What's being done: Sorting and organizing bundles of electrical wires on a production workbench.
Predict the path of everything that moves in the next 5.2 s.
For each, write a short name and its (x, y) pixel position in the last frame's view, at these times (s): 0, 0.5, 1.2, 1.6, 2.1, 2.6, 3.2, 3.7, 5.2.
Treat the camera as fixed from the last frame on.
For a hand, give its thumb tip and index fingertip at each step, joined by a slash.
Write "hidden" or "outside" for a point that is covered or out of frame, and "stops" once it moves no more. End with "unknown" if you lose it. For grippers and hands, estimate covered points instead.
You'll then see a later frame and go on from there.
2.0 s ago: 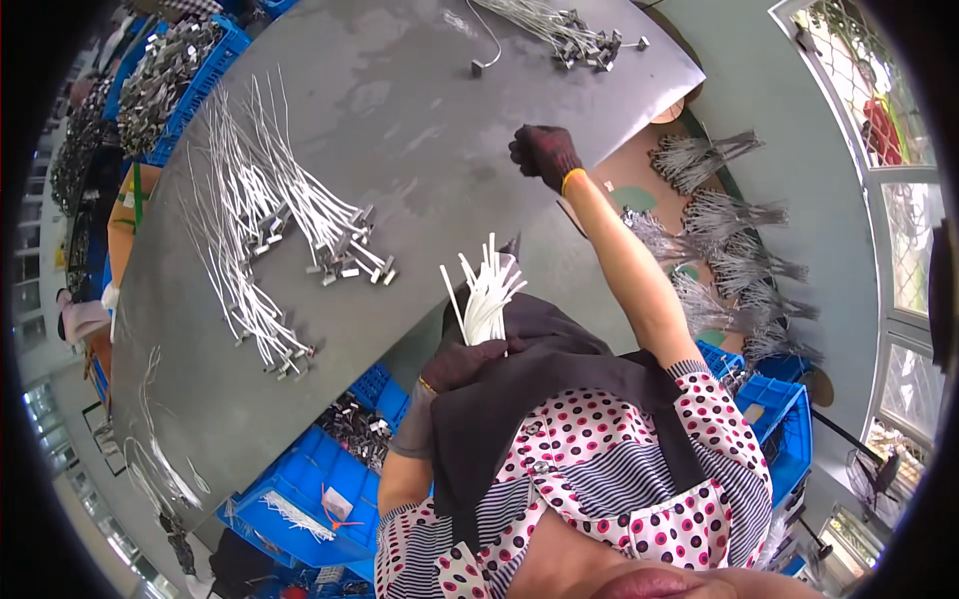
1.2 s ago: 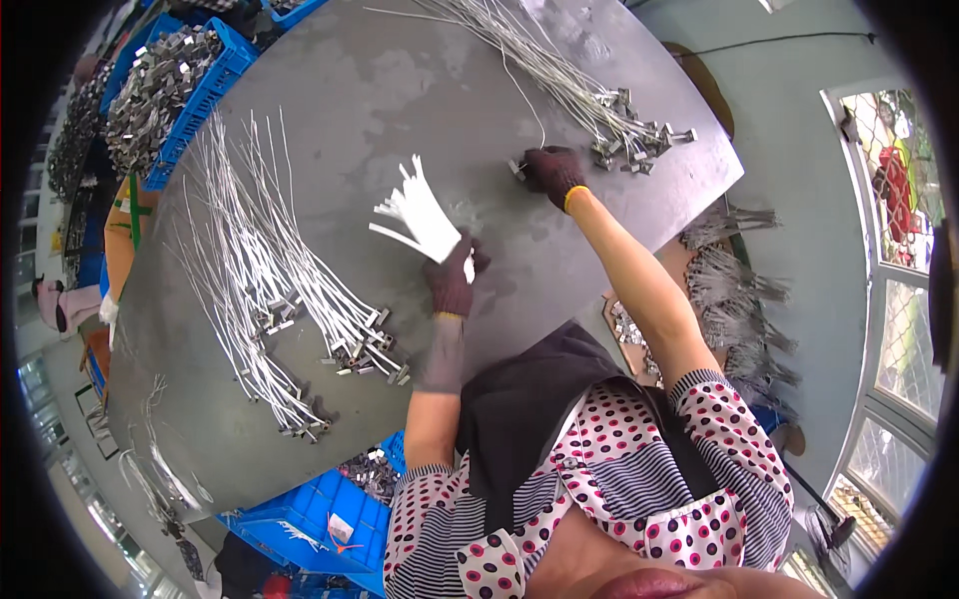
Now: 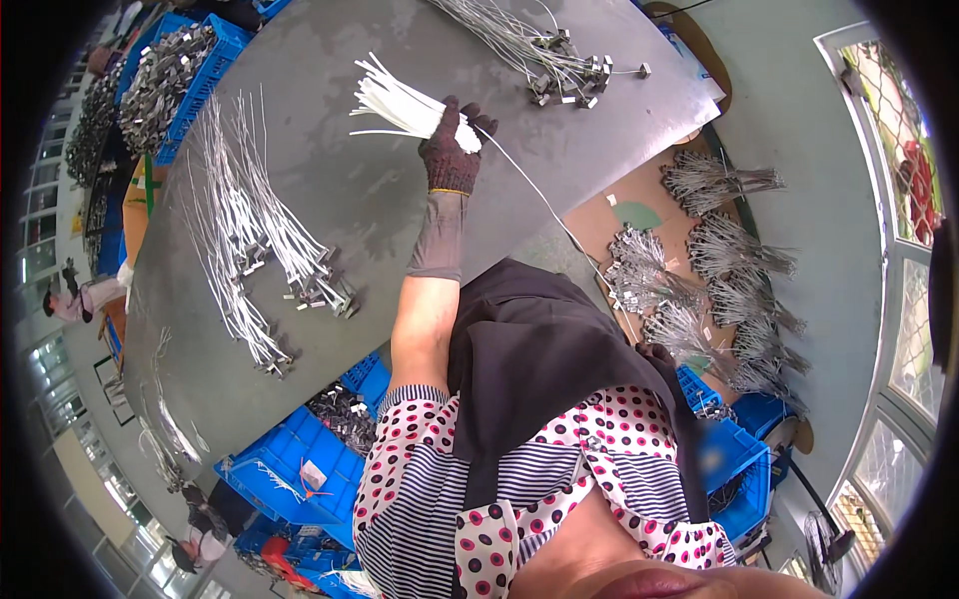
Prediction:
bundle of white sleeves: (411, 109) (465, 135) (422, 110) (454, 105) (449, 106) (438, 100) (421, 102) (448, 143) (474, 111)
wire with metal end block: (557, 217) (469, 133) (382, 108) (364, 116) (404, 76) (447, 86) (423, 65) stops
wire with metal end block: hidden hidden hidden hidden hidden hidden hidden (533, 64) (514, 75)
left hand: (454, 104)/(454, 103) (503, 159)/(502, 160) (466, 131)/(467, 136) (478, 162)/(483, 146) (485, 131)/(486, 135) (472, 123)/(476, 125) (432, 130)/(424, 136) (486, 164)/(488, 158) (506, 132)/(506, 137)
right hand: (640, 347)/(645, 358) (576, 230)/(579, 230) (480, 101)/(495, 124) (475, 86)/(489, 107) (494, 146)/(498, 135) (499, 151)/(504, 142) (561, 86)/(574, 78) (553, 127)/(558, 131) (530, 155)/(518, 166)

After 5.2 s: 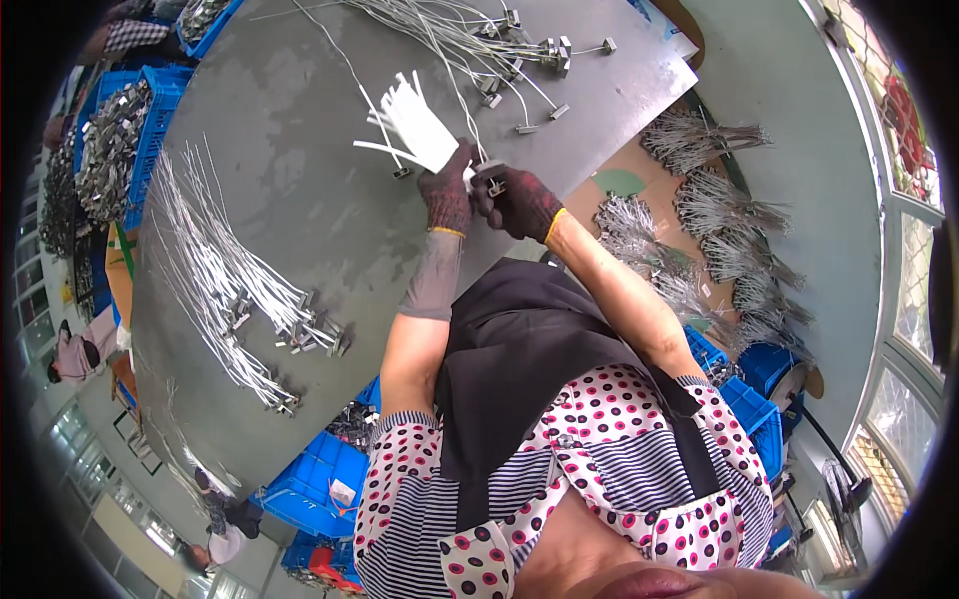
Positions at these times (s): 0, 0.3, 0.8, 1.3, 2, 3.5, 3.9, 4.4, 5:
bundle of white sleeves: (421, 129) (426, 92) (370, 73) (438, 139) (411, 152) (419, 118) (410, 137) (468, 119) (403, 128)
wire with metal end block: (454, 87) (458, 107) (487, 141) (515, 212) (550, 241) hidden (308, 164) stops
wire with metal end block: hidden hidden hidden hidden hidden (416, 59) (470, 66) (547, 199) (545, 226)
left hand: (459, 146)/(461, 149) (471, 106)/(471, 108) (411, 102)/(415, 111) (485, 160)/(488, 153) (460, 156)/(464, 151) (441, 158)/(432, 158) (453, 160)/(450, 150) (511, 135)/(519, 138) (451, 137)/(455, 129)
right hand: (489, 165)/(479, 181) (511, 184)/(516, 202) (570, 231)/(565, 235) (609, 305)/(609, 316) (651, 344)/(654, 351) (468, 129)/(485, 106) (514, 144)/(513, 132) (631, 328)/(624, 331) (641, 334)/(641, 332)

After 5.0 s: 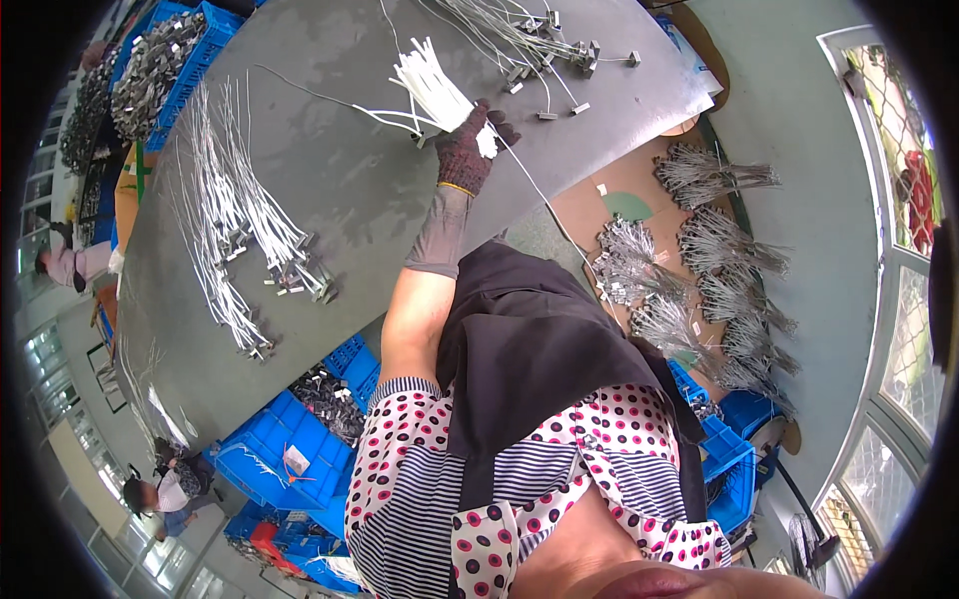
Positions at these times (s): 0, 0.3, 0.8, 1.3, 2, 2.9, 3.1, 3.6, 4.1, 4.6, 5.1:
bundle of white sleeves: (439, 93) (401, 101) (467, 114) (477, 92) (473, 106) (443, 96) (467, 113) (469, 106) (390, 92) (430, 97) (428, 101)
wire with metal end block: (551, 210) (535, 198) (456, 107) (434, 42) (362, 71) stops
wire with metal end block: hidden hidden (536, 55) (536, 55) (533, 86) (550, 202) (530, 179) (402, 98) (364, 82) (409, 69) (435, 107)
left hand: (480, 110)/(486, 106) (446, 104)/(449, 102) (502, 137)/(506, 138) (507, 118)/(507, 120) (512, 141)/(501, 130) (489, 112)/(494, 111) (509, 137)/(512, 136) (493, 152)/(491, 155) (398, 128)/(399, 139) (462, 136)/(461, 136) (461, 132)/(468, 138)
right hand: (627, 345)/(627, 344) (633, 332)/(631, 333) (588, 232)/(587, 224) (499, 88)/(506, 93) (595, 150)/(591, 145) (644, 347)/(643, 350) (629, 292)/(626, 296) (483, 117)/(486, 133) (446, 150)/(452, 131) (462, 140)/(463, 122) (486, 179)/(479, 159)

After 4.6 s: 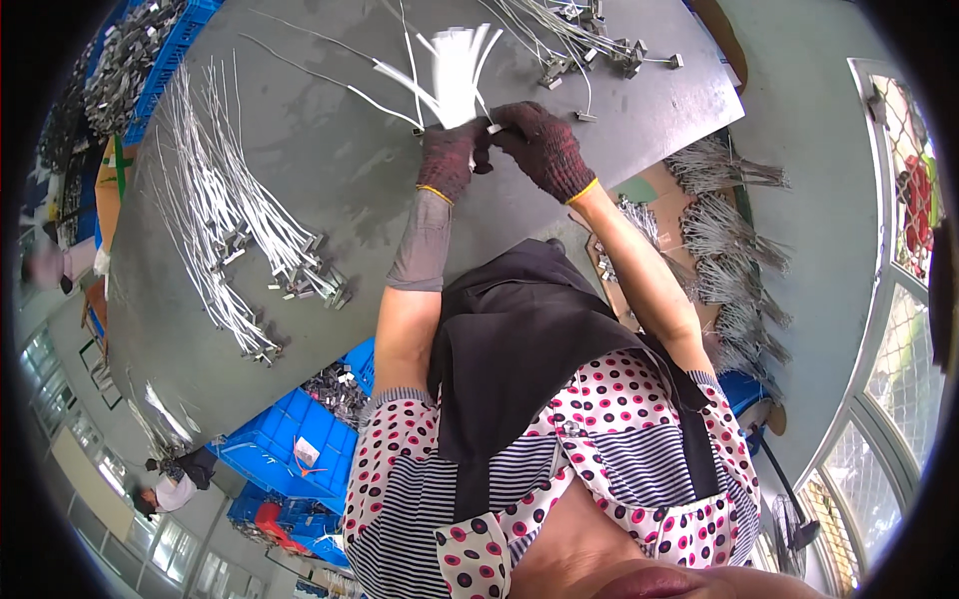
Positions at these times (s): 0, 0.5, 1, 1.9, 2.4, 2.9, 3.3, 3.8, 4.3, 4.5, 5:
bundle of white sleeves: (456, 82) (455, 88) (443, 83) (487, 80) (498, 61) (468, 70) (531, 101) (483, 75) (440, 72) (383, 110) (489, 111)
wire with metal end block: (429, 48) (458, 92) (435, 67) (383, 58) stops
wire with metal end block: hidden (572, 50) (572, 50) (562, 71) (577, 170) (581, 196) (479, 80) (417, 66) (398, 64) stops
wire with metal end block: hidden hidden hidden hidden hidden hidden hidden hidden hidden (528, 13) (555, 35)
left hand: (492, 129)/(489, 128) (492, 126)/(498, 131) (482, 118)/(484, 125) (522, 109)/(521, 114) (541, 91)/(548, 88) (519, 91)/(523, 87) (568, 141)/(564, 136) (507, 129)/(514, 114) (455, 113)/(450, 122) (430, 130)/(424, 123) (529, 143)/(531, 141)
right hand: (496, 139)/(498, 117) (521, 182)/(516, 161) (499, 152)/(499, 130) (620, 184)/(609, 178) (638, 329)/(636, 336) (649, 307)/(646, 318) (605, 144)/(596, 146) (517, 68)/(525, 80) (535, 64)/(544, 49) (555, 71)/(562, 58) (597, 116)/(598, 101)

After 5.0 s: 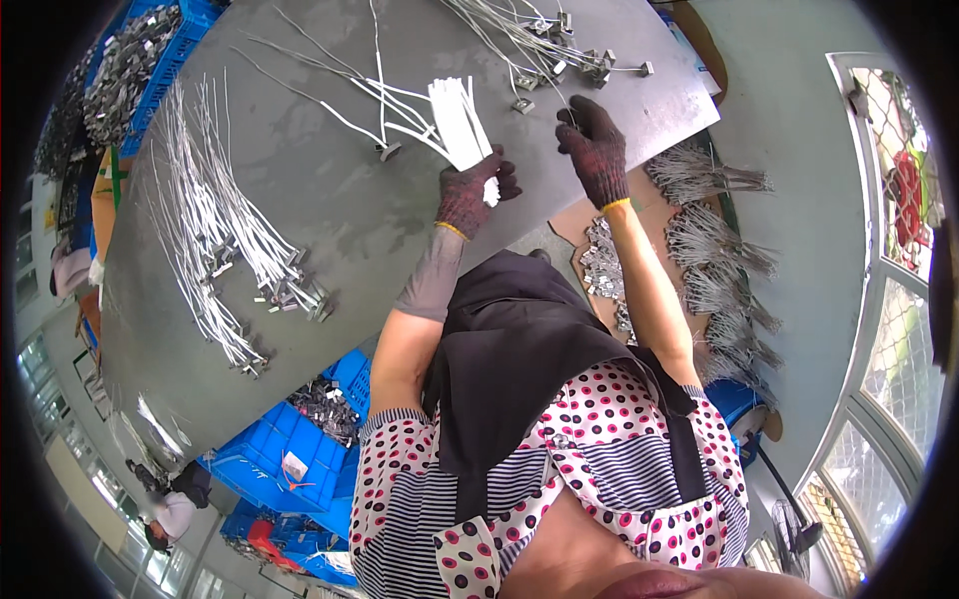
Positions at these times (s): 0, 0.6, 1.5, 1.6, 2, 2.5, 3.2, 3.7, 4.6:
bundle of white sleeves: (460, 127) (478, 92) (510, 121) (495, 112) (503, 111) (458, 84) (464, 99) (423, 86) (373, 111)
wire with metal end block: (520, 49) (567, 175) (514, 134) (501, 122) (440, 86) (399, 67) stops
wire with metal end block: hidden hidden hidden hidden hidden (480, 30) (533, 185) (543, 206) (524, 199)
left hand: (499, 157)/(502, 155) (524, 118)/(529, 113) (544, 160)/(546, 158) (531, 148)/(532, 147) (524, 149)/(521, 152) (462, 123)/(450, 130) (507, 126)/(511, 123) (469, 99)/(479, 98) (424, 111)/(429, 107)
right hand: (564, 126)/(566, 112) (624, 331)/(622, 328) (591, 254)/(586, 259) (582, 254)/(576, 260) (547, 151)/(540, 160) (514, 97)/(529, 88) (607, 327)/(604, 326) (627, 337)/(627, 333) (632, 316)/(633, 318)

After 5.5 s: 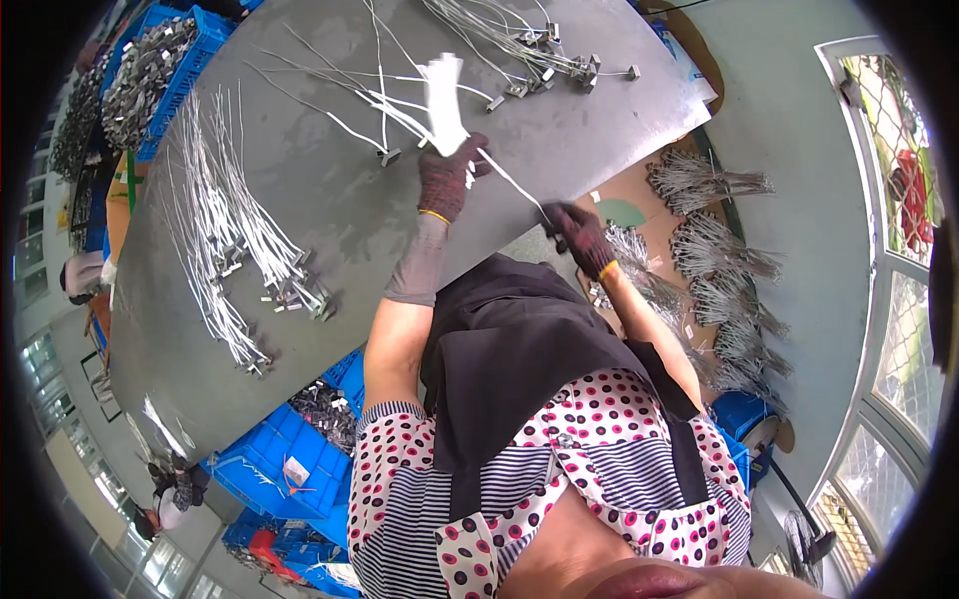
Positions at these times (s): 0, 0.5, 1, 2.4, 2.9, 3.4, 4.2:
bundle of white sleeves: (445, 108) (428, 94) (436, 116) (527, 148) (490, 151) (460, 138) (451, 92)
wire with metal end block: (457, 135) (386, 102) stops
wire with metal end block: hidden (462, 44) (470, 61) (578, 212) (526, 161) (453, 77) (442, 53)
left hand: (478, 136)/(482, 138) (438, 129)/(435, 149) (468, 141)/(473, 140) (565, 180)/(569, 182) (532, 170)/(535, 171) (504, 165)/(505, 165) (494, 114)/(499, 113)
right hand: (557, 208)/(549, 211) (492, 91)/(509, 86) (531, 122)/(535, 114) (646, 302)/(642, 307) (602, 271)/(594, 278) (511, 139)/(502, 151) (570, 207)/(564, 201)

